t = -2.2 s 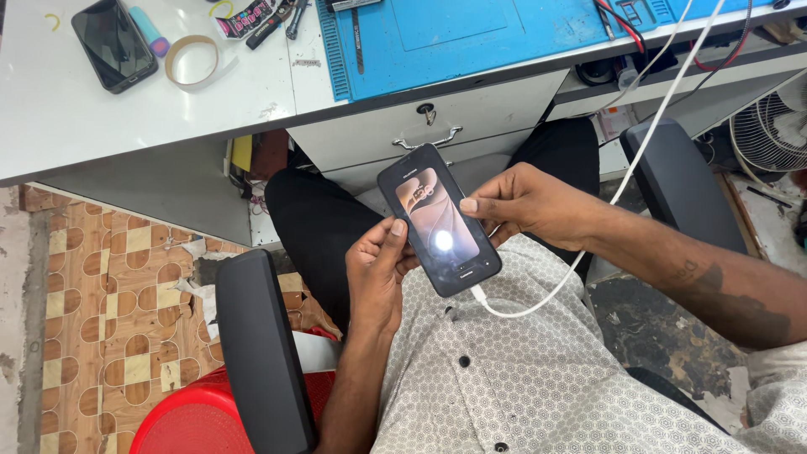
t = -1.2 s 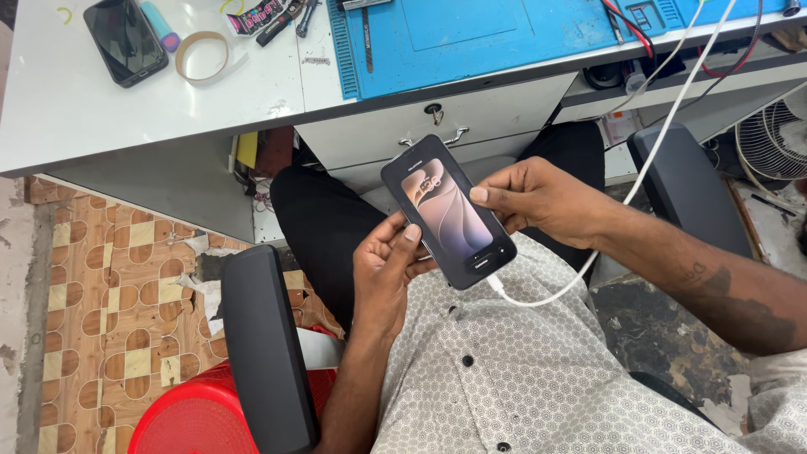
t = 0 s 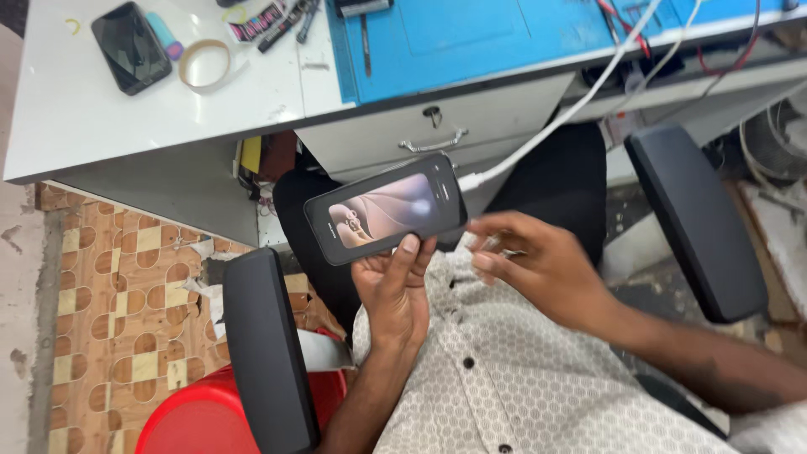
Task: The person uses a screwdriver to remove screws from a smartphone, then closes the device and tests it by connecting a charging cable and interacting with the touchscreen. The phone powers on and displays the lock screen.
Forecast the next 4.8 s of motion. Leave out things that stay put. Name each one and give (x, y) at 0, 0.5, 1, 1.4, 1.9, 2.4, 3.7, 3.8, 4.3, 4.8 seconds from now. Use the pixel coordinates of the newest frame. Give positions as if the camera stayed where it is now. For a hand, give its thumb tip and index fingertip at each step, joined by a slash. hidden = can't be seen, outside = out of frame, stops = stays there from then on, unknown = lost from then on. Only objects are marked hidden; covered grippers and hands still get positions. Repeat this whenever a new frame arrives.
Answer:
black smartphone with lit screen: (385, 209) (395, 219) (445, 229) (465, 292) (463, 300) (467, 310) (480, 326) (481, 327) (486, 323) (480, 274)
white charging cable: (577, 106) (575, 66) (582, 48) (447, 77) (520, 80) (532, 86) (519, 109) (531, 119) (528, 125) (564, 87)
left hand: (413, 239)/(379, 206) (427, 239)/(410, 217) (391, 288)/(436, 252) (425, 304)/(432, 278) (426, 313)/(430, 292) (429, 326)/(435, 306) (457, 324)/(453, 310) (457, 324)/(454, 310) (460, 314)/(466, 300) (453, 313)/(449, 298)
right hand: (481, 258)/(475, 237) (448, 222)/(441, 216) (491, 204)/(474, 196) (501, 264)/(478, 255) (508, 284)/(491, 274) (513, 298)/(496, 289) (522, 312)/(506, 294) (522, 315)/(506, 296) (510, 314)/(500, 293) (531, 229)/(515, 229)

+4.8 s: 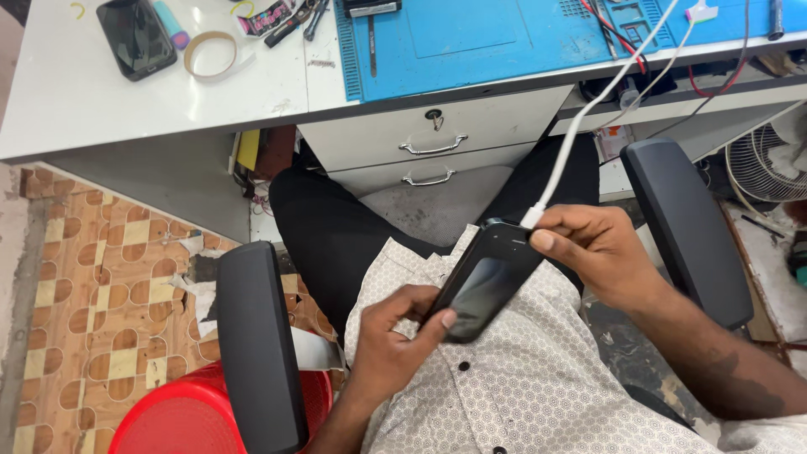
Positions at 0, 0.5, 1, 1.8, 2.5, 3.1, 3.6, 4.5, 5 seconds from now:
black smartphone with lit screen: (484, 281) (458, 299) (431, 287) (478, 265) (496, 256) (500, 269) (506, 281) (472, 280) (489, 305)
white charging cable: (590, 106) (613, 125) (591, 127) (666, 117) (672, 118) (659, 119) (649, 117) (663, 137) (680, 154)
left hand: (454, 317)/(451, 301) (430, 325)/(411, 307) (414, 298)/(404, 281) (437, 277)/(435, 256) (484, 300)/(467, 272) (481, 321)/(472, 287) (491, 346)/(482, 310) (434, 296)/(441, 277) (456, 300)/(460, 299)
right hand: (540, 242)/(523, 241) (549, 273)/(529, 252) (536, 322)/(523, 314) (511, 252)/(491, 253) (525, 224)/(492, 229) (530, 236)/(496, 236) (541, 245)/(508, 249) (522, 292)/(504, 265) (514, 272)/(498, 258)

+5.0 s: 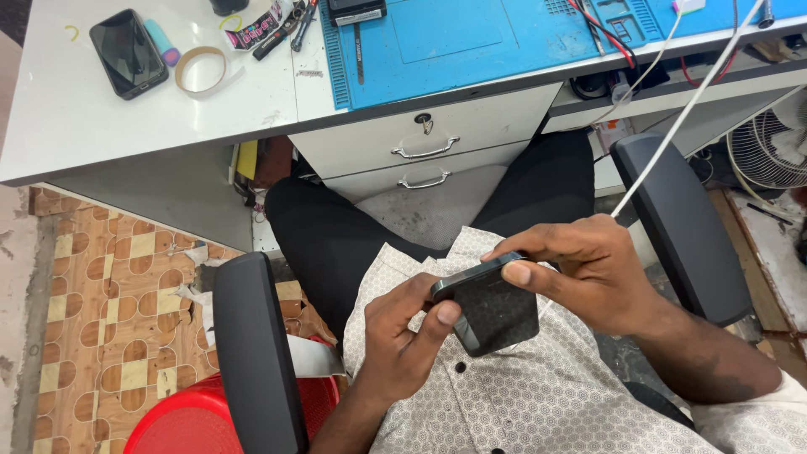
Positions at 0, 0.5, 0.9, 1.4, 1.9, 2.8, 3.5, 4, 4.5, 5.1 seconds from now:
black smartphone with lit screen: (488, 306) (483, 304) (477, 299) (449, 279) (419, 264) (384, 257) (375, 258) (377, 258) (398, 258) (419, 264)
white charging cable: (668, 136) (651, 149) (634, 170) (624, 175) (611, 177) (602, 166) (609, 159) (584, 154) (602, 157) (621, 162)
left hand: (453, 305)/(460, 302) (437, 289)/(456, 289) (429, 277)/(450, 287) (395, 256)/(402, 287) (353, 243)/(372, 271) (326, 238)/(359, 204) (280, 285)/(330, 214) (294, 289)/(329, 210) (330, 278)/(371, 211) (362, 268)/(408, 212)
right hand: (510, 271)/(494, 258) (497, 259)/(481, 249) (491, 244)/(470, 239) (474, 252)/(459, 259) (463, 270)/(446, 269) (453, 284)/(440, 240) (447, 319)/(433, 308) (442, 326)/(420, 306) (453, 334)/(415, 302) (449, 356)/(416, 296)

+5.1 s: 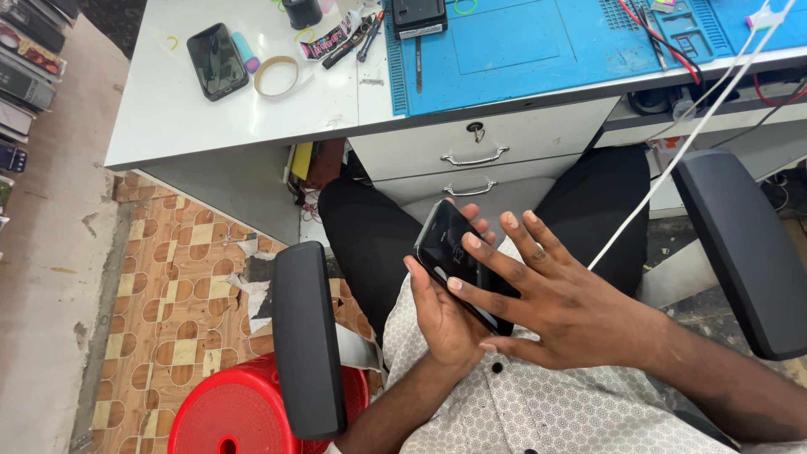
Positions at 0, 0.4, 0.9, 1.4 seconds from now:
black smartphone with lit screen: (459, 262) (471, 269) (502, 295) (496, 298)
white charging cable: (671, 164) (672, 169) (706, 187) (690, 195)
left hand: (404, 263)/(449, 212) (422, 269)/(474, 224) (438, 270)/(509, 250) (419, 267)/(513, 231)
right hand: (486, 353)/(455, 292) (487, 339)/(458, 285) (496, 317)/(483, 239) (528, 286)/(518, 233)

